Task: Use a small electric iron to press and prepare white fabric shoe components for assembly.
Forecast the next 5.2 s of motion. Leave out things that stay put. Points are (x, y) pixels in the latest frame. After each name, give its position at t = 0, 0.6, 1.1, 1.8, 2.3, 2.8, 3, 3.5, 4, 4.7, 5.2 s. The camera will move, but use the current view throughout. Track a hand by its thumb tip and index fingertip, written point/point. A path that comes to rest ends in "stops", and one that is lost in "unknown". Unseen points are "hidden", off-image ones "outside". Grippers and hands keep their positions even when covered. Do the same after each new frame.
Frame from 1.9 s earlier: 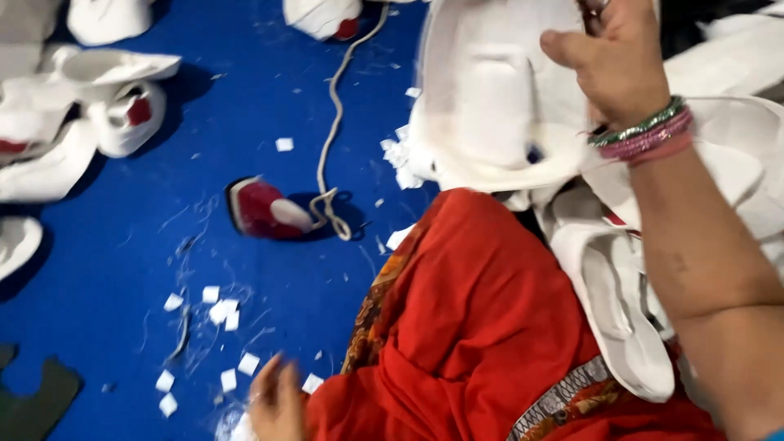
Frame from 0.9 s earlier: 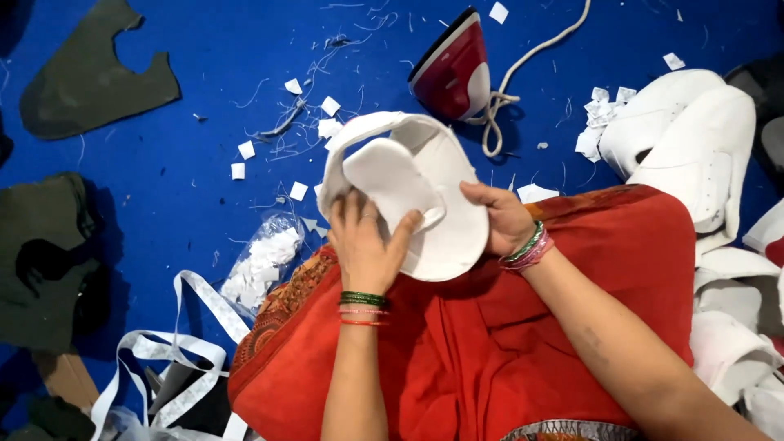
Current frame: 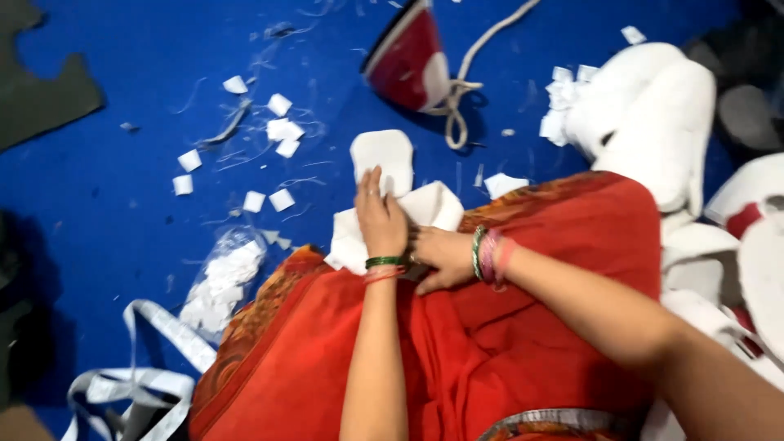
red and white electric iron: (408, 61) (408, 61) (408, 61) (408, 61) (408, 61) (423, 59) (415, 46) (435, 122) (423, 121) (417, 83) (430, 124)
small white square label: hidden hidden (569, 63) (393, 153) (395, 151) (398, 148) (400, 148) hidden hidden hidden hidden
left hand: (384, 196)/(375, 167) (392, 202)/(387, 176) (398, 198)/(394, 181) (407, 198)/(406, 191) (408, 182)/(392, 155) (412, 185)/(392, 154) (413, 183)/(395, 153) (441, 179)/(402, 168) (453, 217)/(406, 176) (441, 216)/(401, 177) (440, 212)/(400, 176)
right hand: (421, 293)/(409, 266) (558, 96)/(563, 78) (582, 62)/(581, 57) (399, 149)/(402, 142) (402, 149)/(408, 146) (426, 94)/(461, 60) (412, 72)/(434, 54) (397, 151)/(413, 123) (381, 143)/(408, 120) (381, 117)/(401, 80) (395, 150)/(409, 112)

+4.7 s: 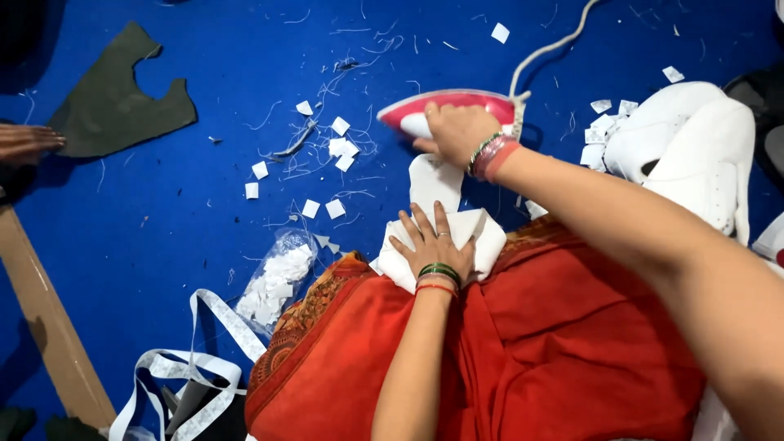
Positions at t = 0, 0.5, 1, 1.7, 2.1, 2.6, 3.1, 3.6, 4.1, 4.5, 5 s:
red and white electric iron: (451, 115) (463, 152) (452, 46) (476, 87) stops
white fabric shoe upper: (439, 233) (440, 238) (439, 229) (437, 227) (435, 227) (415, 231) hidden hidden hidden hidden hidden
white fabric shoe upper: hidden hidden hidden hidden hidden hidden outside outside outside (409, 212) (430, 210)
left hand: (472, 241)/(434, 202) (472, 237)/(433, 202) (471, 242)/(433, 199) (471, 236)/(435, 195) (470, 241)/(434, 201) (447, 281)/(430, 255) (303, 226)/(306, 219) (344, 245)/(342, 234) (439, 275)/(442, 250) (378, 243)/(347, 225) (394, 242)/(355, 206)
right hand: (416, 146)/(436, 112) (429, 176)/(443, 142) (450, 50)/(477, 42) (469, 165)/(478, 149) (444, 159)/(444, 153) (443, 220)/(438, 193) (461, 65)/(445, 32) (771, 259)/outside outside (518, 300)/(506, 224) (475, 217)/(445, 208)

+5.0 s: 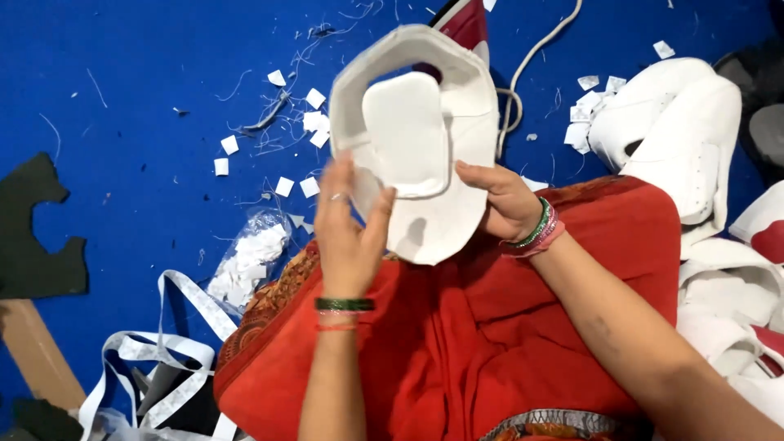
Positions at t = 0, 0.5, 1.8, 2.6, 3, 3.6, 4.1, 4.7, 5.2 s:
red and white electric iron: (466, 29) (466, 29) (466, 29) (466, 29) (466, 29) (466, 29) (466, 29) (430, 44) (442, 96)
white fabric shoe upper: (414, 145) (440, 203) (403, 180) (408, 186) (424, 190) (423, 188) (415, 190) (412, 186) (404, 191)
small white square label: hidden hidden (321, 132) (341, 144) (403, 119) (401, 122) (402, 124) (400, 119) hidden
left hand: (376, 186)/(334, 145) (419, 207)/(418, 206) (326, 133)/(320, 123) (329, 139)/(335, 131) (400, 120)/(401, 110) (388, 130)/(393, 111) (397, 153)/(398, 126) (393, 156)/(396, 124) (438, 170)/(408, 164)
right hand: (460, 166)/(429, 159) (498, 121)/(485, 101) (406, 217)/(400, 207) (412, 198)/(402, 189) (422, 217)/(423, 138) (421, 212)/(410, 124) (428, 205)/(413, 126) (427, 55)/(448, 35) (400, 121)/(416, 89)

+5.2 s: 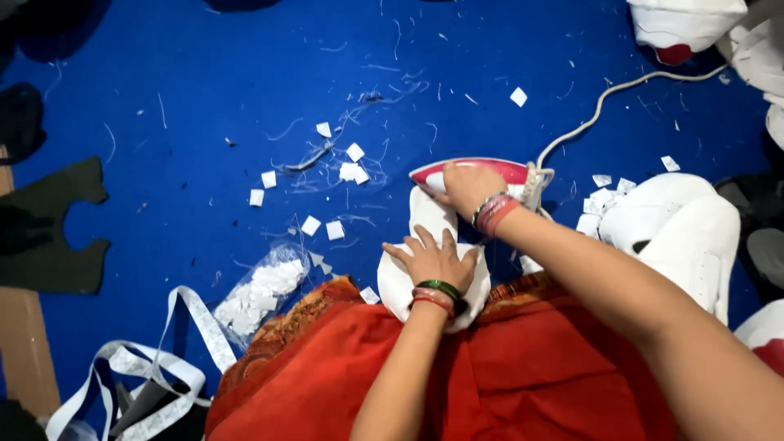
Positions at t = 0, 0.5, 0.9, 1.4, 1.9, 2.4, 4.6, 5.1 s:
red and white electric iron: (475, 179) (472, 189) (478, 175) (468, 181) (466, 169) (510, 147) (516, 134) (516, 134)
white fabric shoe upper: (432, 263) (437, 273) (441, 269) (442, 273) (440, 270) (445, 274) hidden hidden
left hand: (463, 246)/(434, 234) (490, 279)/(455, 242) (489, 277)/(455, 241) (492, 275)/(456, 242) (492, 274)/(453, 237) (483, 238)/(441, 203) unknown
right hand: (435, 196)/(454, 170) (432, 201)/(456, 181) (441, 189)/(461, 164) (433, 191)/(458, 170) (431, 183)/(451, 159) (509, 164)/(530, 159) (633, 179)/(657, 167) (777, 331)/outside

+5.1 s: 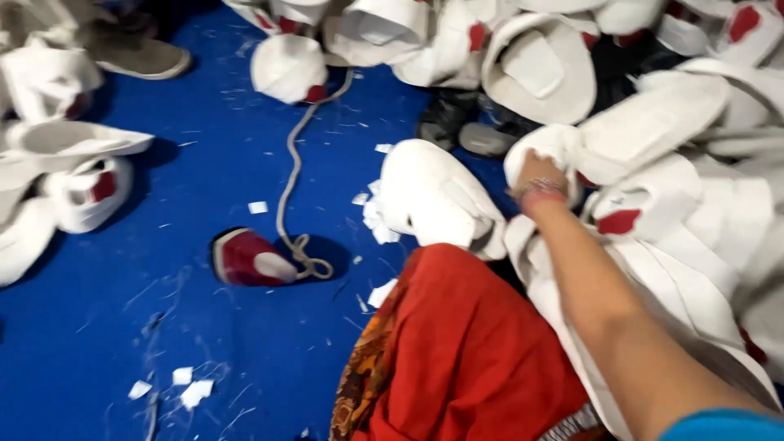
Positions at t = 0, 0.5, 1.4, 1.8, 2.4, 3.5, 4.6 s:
white fabric shoe upper: (544, 159) (540, 111) (267, 358) (276, 381) (323, 370) (304, 364) (321, 383)
right hand: (510, 190)/(531, 156) (526, 122)/(538, 96) (268, 357)/(256, 363) (278, 364)/(263, 378) (304, 401)/(288, 402) (328, 412)/(311, 405) outside/(328, 434)

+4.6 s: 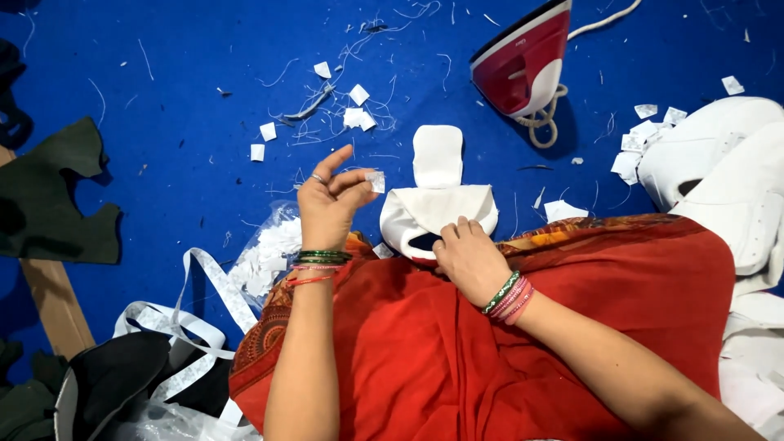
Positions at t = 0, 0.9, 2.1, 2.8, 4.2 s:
red and white electric iron: (524, 64) (524, 64) (524, 64) (524, 64) (488, 113)
white fabric shoe upper: (439, 202) (435, 203) (446, 227) (444, 225) (440, 205)
small white square label: (376, 183) hidden (452, 162) (448, 156) hidden
left hand: (367, 185)/(351, 149) (378, 248)/(369, 240) (441, 161)/(438, 157) (430, 196)/(440, 163) (488, 216)/(462, 174)
right hand: (440, 271)/(448, 252) (439, 264)/(446, 253) (453, 239)/(455, 163) (508, 150)/(536, 134) (442, 130)/(468, 109)

